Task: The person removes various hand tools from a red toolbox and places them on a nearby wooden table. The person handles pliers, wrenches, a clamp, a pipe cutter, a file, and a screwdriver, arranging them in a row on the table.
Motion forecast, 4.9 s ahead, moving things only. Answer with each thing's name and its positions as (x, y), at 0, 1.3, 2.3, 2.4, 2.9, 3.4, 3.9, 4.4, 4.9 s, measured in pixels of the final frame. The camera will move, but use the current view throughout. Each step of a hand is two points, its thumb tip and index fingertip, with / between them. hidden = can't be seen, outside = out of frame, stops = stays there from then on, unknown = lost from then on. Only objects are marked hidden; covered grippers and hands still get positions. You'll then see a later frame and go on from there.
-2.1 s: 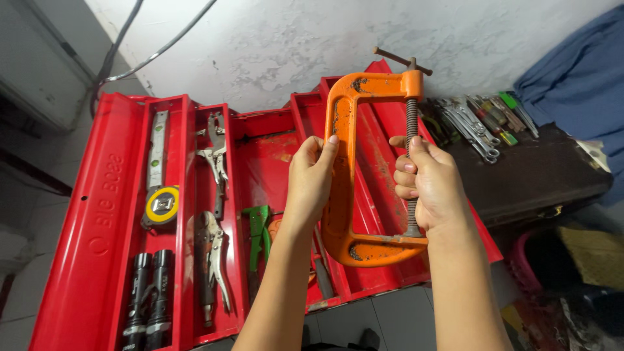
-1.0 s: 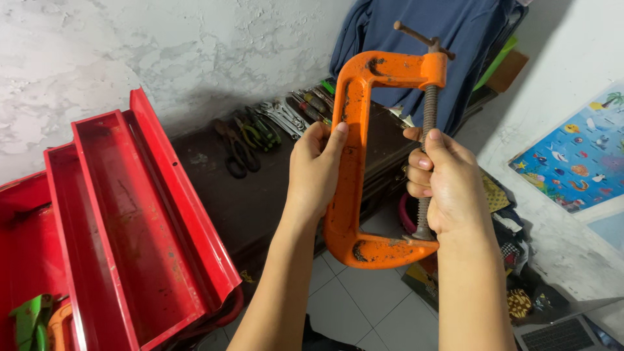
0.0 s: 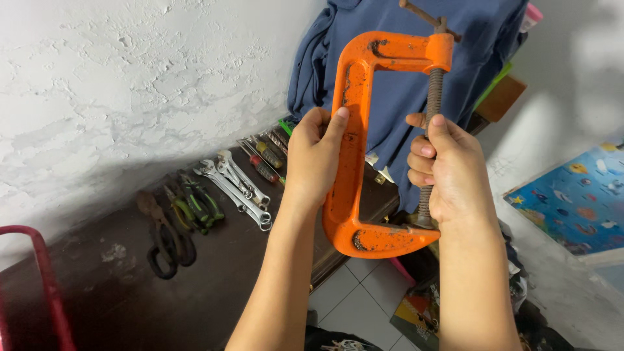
large orange C-clamp: (382, 142) (354, 188) (352, 184) (351, 183) (352, 185) (361, 191) (361, 191) (361, 191) hidden
left hand: (343, 110)/(341, 132) (334, 194)/(334, 202) (335, 194)/(328, 197) (336, 193)/(330, 197) (334, 196)/(331, 199) (314, 182)/(307, 187) (256, 234)/(248, 234) outside unknown
right hand: (438, 113)/(411, 124) (359, 172)/(357, 181) (355, 172)/(357, 170) (355, 172)/(357, 170) (356, 174)/(359, 170) (336, 147)/(332, 139) (290, 159)/(273, 161) outside unknown

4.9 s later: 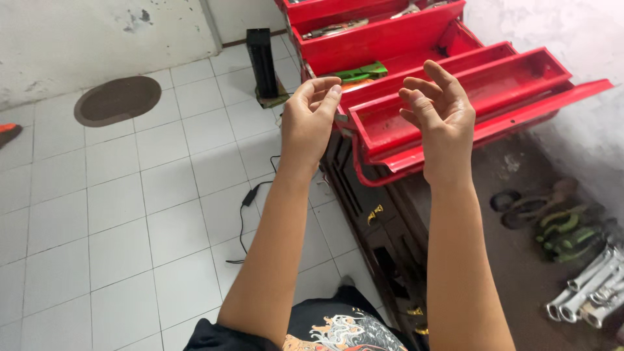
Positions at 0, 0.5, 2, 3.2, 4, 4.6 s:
small orange C-clamp: (357, 87) (357, 87) (365, 79) (363, 82) (370, 73) (395, 2)
left hand: (337, 88)/(337, 83) outside (359, 75)/(358, 81) (358, 82)/(354, 86) (363, 79)/(363, 88) outside/(394, 5)
right hand: (416, 92)/(428, 62) outside (370, 91)/(368, 87) (363, 86)/(365, 95) (371, 61)/(367, 64) (416, 3)/(401, 10)

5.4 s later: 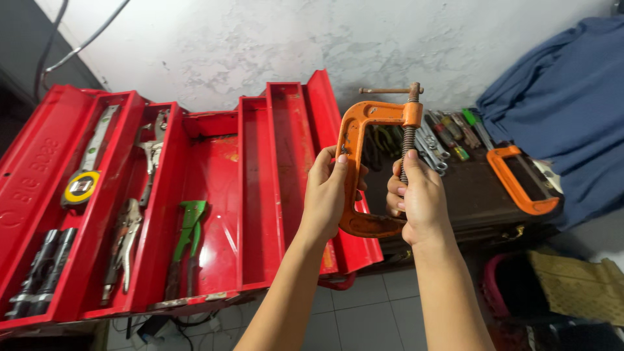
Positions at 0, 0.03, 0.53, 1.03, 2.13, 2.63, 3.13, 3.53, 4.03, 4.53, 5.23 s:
small orange C-clamp: (375, 167) (392, 168) outside outside (601, 117) (566, 137) (562, 142) (568, 142) (577, 139) (599, 139) hidden
left hand: (342, 154)/(352, 152) (356, 156)/(365, 152) (555, 181)/(561, 175) outside (564, 132)/(558, 129) (535, 157)/(532, 154) (538, 158)/(525, 154) (547, 155)/(535, 156) (555, 151)/(545, 150) (528, 137)/(511, 130) (443, 277)/(412, 260)
right hand: (413, 151)/(398, 171) (427, 152)/(412, 172) outside outside (604, 121)/(596, 135) (564, 142)/(562, 154) (555, 148)/(552, 158) (556, 150)/(555, 159) (566, 148)/(566, 146) (537, 120)/(530, 116) (451, 201)/(435, 202)

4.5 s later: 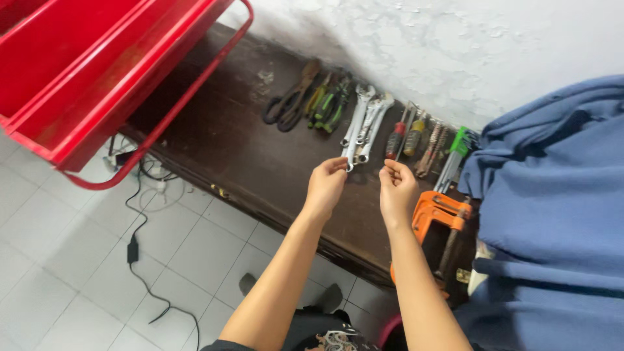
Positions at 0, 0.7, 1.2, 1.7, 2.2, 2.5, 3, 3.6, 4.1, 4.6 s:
green hand riveter: (70, 85) (70, 85) (70, 85) (70, 85) (70, 85) (80, 84) (108, 96) (115, 100) (105, 92) (83, 43)
left hand: (342, 174)/(345, 158) outside outside outside outside (7, 75)/(17, 70) (26, 81)/(37, 80) (32, 78)/(31, 72) (26, 67)/(41, 77) outside
right hand: (383, 166)/(386, 159) outside outside outside outside (30, 89)/(31, 89) (70, 103)/(72, 108) (92, 106)/(91, 107) (39, 79)/(48, 95) outside/(1, 39)

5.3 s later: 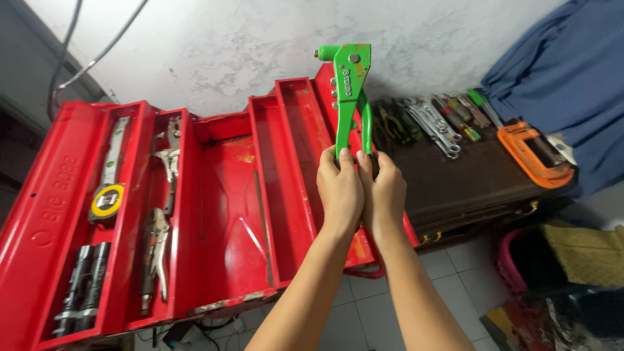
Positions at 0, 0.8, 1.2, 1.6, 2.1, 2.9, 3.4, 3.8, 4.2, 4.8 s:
green hand riveter: (352, 132) (623, 127) outside (606, 94) (551, 128) (532, 136) (532, 135) (542, 128) (553, 136) (553, 136)
left hand: (343, 149)/(346, 147) outside/(606, 140) outside (608, 98)/(601, 103) (554, 129)/(548, 135) (535, 140)/(530, 145) (534, 144)/(520, 140) (538, 135)/(524, 136) (544, 93)/(535, 92) (542, 150)/(524, 142)
right hand: (361, 150)/(363, 160) outside outside outside/(616, 112) (565, 128)/(569, 135) (549, 140)/(551, 140) (561, 140)/(556, 145) (561, 119)/(557, 121) (590, 70)/(578, 69) (578, 99)/(562, 100)

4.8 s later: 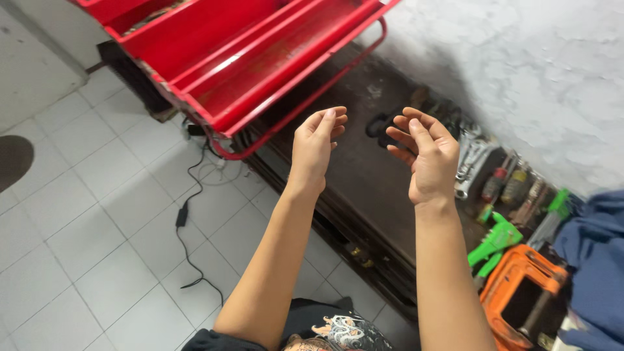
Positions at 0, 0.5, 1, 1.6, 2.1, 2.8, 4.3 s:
metal file with black and red handle: hidden hidden hidden outside outside (229, 39) outside
left hand: (331, 113)/(344, 110) (110, 50)/(142, 51) (1, 20)/(37, 22) outside outside (230, 64)/(234, 70) (226, 16)/(233, 15)
right hand: (415, 122)/(407, 113) (193, 46)/(190, 39) (74, 7)/(72, 2) outside outside (225, 52)/(231, 55) (218, 5)/(215, 14)

